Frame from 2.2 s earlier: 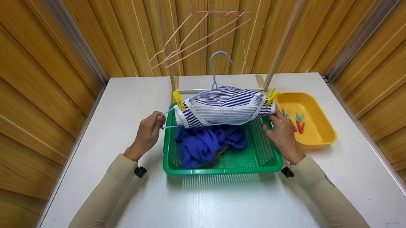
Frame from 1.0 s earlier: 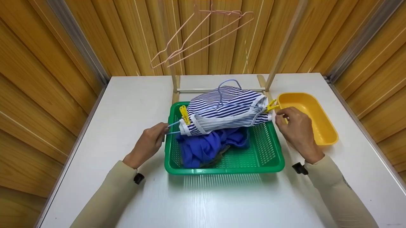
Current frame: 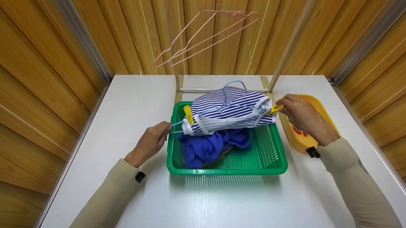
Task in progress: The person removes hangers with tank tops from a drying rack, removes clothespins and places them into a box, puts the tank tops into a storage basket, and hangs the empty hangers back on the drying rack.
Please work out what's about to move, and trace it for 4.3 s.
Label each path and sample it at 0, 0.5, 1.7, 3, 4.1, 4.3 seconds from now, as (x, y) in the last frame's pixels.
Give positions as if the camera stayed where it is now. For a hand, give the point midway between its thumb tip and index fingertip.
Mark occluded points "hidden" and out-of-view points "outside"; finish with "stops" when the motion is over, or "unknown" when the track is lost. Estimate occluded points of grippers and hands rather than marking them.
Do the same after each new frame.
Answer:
blue wire hanger: (225, 111) (226, 111) (226, 112) (228, 111) (233, 104) (241, 85)
navy and white striped tank top: (228, 111) (229, 111) (229, 111) (234, 106) (242, 106) (207, 122)
yellow clothespin: (275, 110) (281, 107) (318, 142) stops
yellow clothespin: (188, 115) (189, 114) (189, 115) hidden hidden (195, 106)
right hand: (281, 111) (289, 109) (286, 108) (183, 117) (188, 114) (197, 106)

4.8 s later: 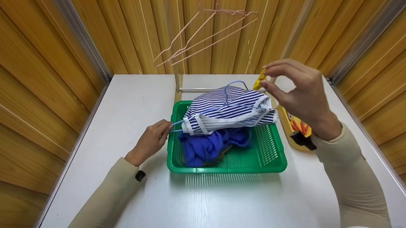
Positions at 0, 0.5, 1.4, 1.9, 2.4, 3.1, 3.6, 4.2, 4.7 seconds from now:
yellow clothespin: (259, 80) (308, 97) (292, 119) hidden hidden hidden hidden hidden hidden
right hand: (266, 83) (304, 97) (304, 110) (279, 112) (274, 113) (286, 113) (281, 118) (274, 110) (274, 112)

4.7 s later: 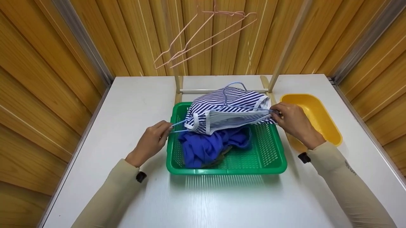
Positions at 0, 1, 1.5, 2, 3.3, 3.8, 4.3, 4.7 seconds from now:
navy and white striped tank top: (230, 110) (229, 110) (229, 108) (226, 109) (219, 111) stops
left hand: (177, 130) (190, 119) (195, 115) (180, 119) (164, 124) (168, 135) (170, 123) (176, 123)

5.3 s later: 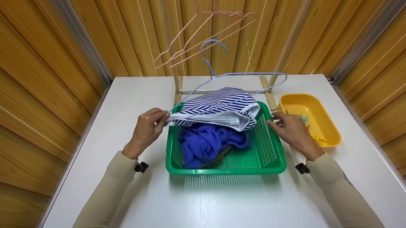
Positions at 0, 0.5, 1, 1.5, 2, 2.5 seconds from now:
blue wire hanger: (218, 87) (217, 61) (219, 56) (213, 54) (222, 60) (222, 54)
left hand: (172, 117) (176, 105) (180, 100) (180, 105) (180, 106) (175, 98)
right hand: (273, 118) (270, 128) stops

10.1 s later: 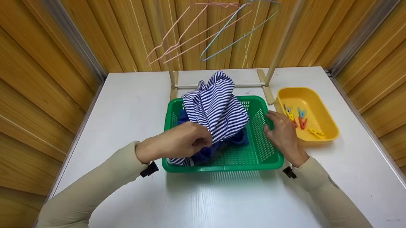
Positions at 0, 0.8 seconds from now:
navy and white striped tank top: (214, 113) (210, 120)
left hand: (210, 146) (212, 95)

